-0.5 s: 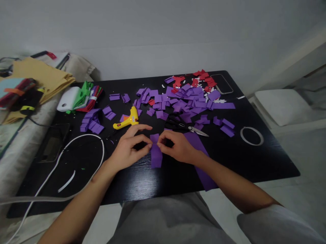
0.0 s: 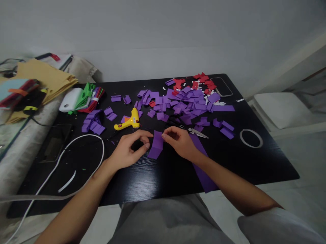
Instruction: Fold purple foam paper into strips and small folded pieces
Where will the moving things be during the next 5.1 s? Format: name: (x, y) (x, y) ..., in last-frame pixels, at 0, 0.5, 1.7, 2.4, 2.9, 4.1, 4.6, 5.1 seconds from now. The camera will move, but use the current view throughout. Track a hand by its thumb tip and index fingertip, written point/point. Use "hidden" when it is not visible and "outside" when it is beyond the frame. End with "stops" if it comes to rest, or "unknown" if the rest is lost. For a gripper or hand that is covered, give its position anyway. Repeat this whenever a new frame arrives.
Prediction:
folded purple foam paper strip: (157, 143) (154, 139) (158, 135) (158, 136) (157, 137) (155, 137) (154, 139) (159, 137)
left hand: (148, 145)/(153, 137) (152, 141)/(152, 138) (153, 140)/(152, 138) (155, 146)/(154, 138) (154, 142)/(153, 139) (152, 138)/(145, 137) (154, 137)/(149, 138) (151, 139)/(151, 132)
right hand: (161, 135)/(163, 137) (162, 134)/(166, 133) (161, 139)/(161, 129) (160, 138)/(160, 134) (159, 140)/(158, 135) (159, 145)/(154, 135) (159, 144)/(154, 141) (159, 139)/(160, 129)

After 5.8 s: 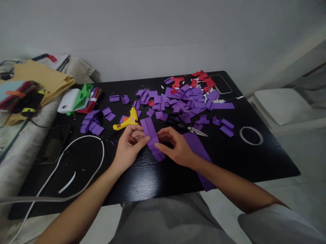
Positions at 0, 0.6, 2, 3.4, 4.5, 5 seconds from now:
left hand: (151, 137)/(143, 131) (154, 143)/(153, 133) (148, 140)/(153, 140) (153, 145)/(151, 142) (152, 139)/(144, 137) (152, 142)/(152, 136)
right hand: (155, 146)/(157, 139) (157, 142)/(157, 134) (158, 139)/(157, 136) (156, 145)/(156, 138) (158, 145)/(154, 140) (157, 142)/(158, 138)

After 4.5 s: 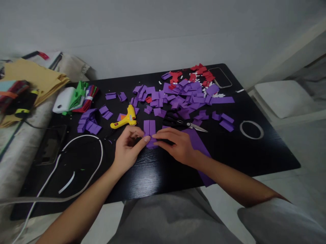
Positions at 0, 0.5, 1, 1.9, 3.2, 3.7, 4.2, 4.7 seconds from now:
folded purple foam paper strip: (150, 135) (152, 142) (153, 146) (153, 149) (153, 148) (153, 150) (151, 152) (151, 152)
left hand: (150, 137)/(142, 135) (150, 140)/(150, 133) (150, 139)/(151, 137) (150, 140)/(150, 141) (151, 142)/(150, 144) (151, 141)/(150, 142) stops
right hand: (156, 142)/(151, 138) (155, 139)/(155, 136) (155, 139)/(154, 138) (154, 140)/(154, 140) (155, 144)/(154, 144) (156, 144)/(155, 145) (160, 146)/(151, 142) (159, 147)/(152, 140)

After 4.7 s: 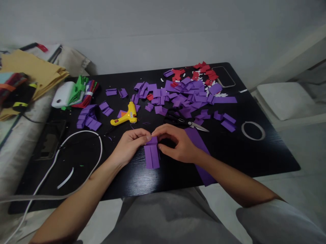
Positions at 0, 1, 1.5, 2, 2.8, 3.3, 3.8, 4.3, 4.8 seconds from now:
folded purple foam paper strip: (152, 150) (155, 135) (155, 136) (154, 134) (154, 135) (154, 137) stops
left hand: (152, 137)/(152, 138) (148, 133)/(143, 131) (154, 137)/(151, 133) (154, 138)/(150, 136) (151, 138)/(151, 136) (153, 138)/(152, 136) (155, 140)/(154, 136) stops
right hand: (160, 145)/(153, 138) (155, 137)/(161, 131) (156, 136)/(158, 132) (156, 137)/(156, 134) (156, 138)/(155, 136) stops

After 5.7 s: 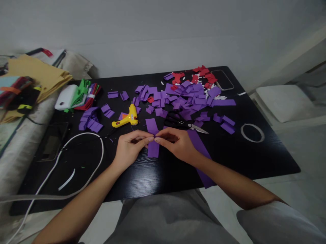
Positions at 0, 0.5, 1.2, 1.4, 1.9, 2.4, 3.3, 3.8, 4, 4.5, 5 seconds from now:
folded purple foam paper strip: (153, 138) (154, 140) (155, 140) (147, 134) (152, 137) (156, 138) (153, 138) (157, 140) (157, 141) (158, 144) (156, 141)
left hand: (155, 138)/(153, 137) (155, 140)/(154, 139) (155, 138)/(153, 138) (146, 132)/(145, 132) (148, 133)/(146, 132) (153, 137)/(149, 135) (153, 136)/(153, 135) (150, 138)/(150, 129) (153, 140)/(152, 130) (152, 143)/(153, 130) (154, 142)/(151, 132)
right hand: (155, 140)/(155, 138) (158, 139)/(158, 140) (159, 138)/(159, 140) (164, 132)/(164, 134) (159, 139)/(159, 133) (157, 138)/(158, 135) (156, 137)/(156, 136) (159, 132)/(157, 130) (158, 134)/(156, 131) (157, 135)/(156, 133) (156, 139)/(156, 136)

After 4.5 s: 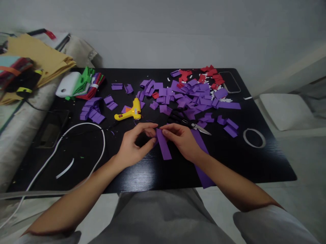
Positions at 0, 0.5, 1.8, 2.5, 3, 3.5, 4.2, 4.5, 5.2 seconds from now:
folded purple foam paper strip: (161, 140) (159, 137) (158, 133) (152, 136) (153, 135) (157, 132) (159, 137) (157, 139) (157, 133)
left hand: (156, 139)/(158, 126) (158, 138)/(156, 128) (157, 135)/(155, 134) (156, 136)/(157, 134) (156, 136)/(157, 133) (155, 137)/(157, 131) (154, 139)/(159, 129) (156, 139)/(159, 128) (155, 134)/(155, 132)
right hand: (161, 132)/(160, 129) (160, 135)/(159, 133) (159, 137)/(158, 133) (159, 136)/(158, 131) (160, 137)/(159, 128) (163, 133)/(165, 123) (160, 136)/(163, 128) (160, 135)/(162, 131) (165, 132)/(162, 128)

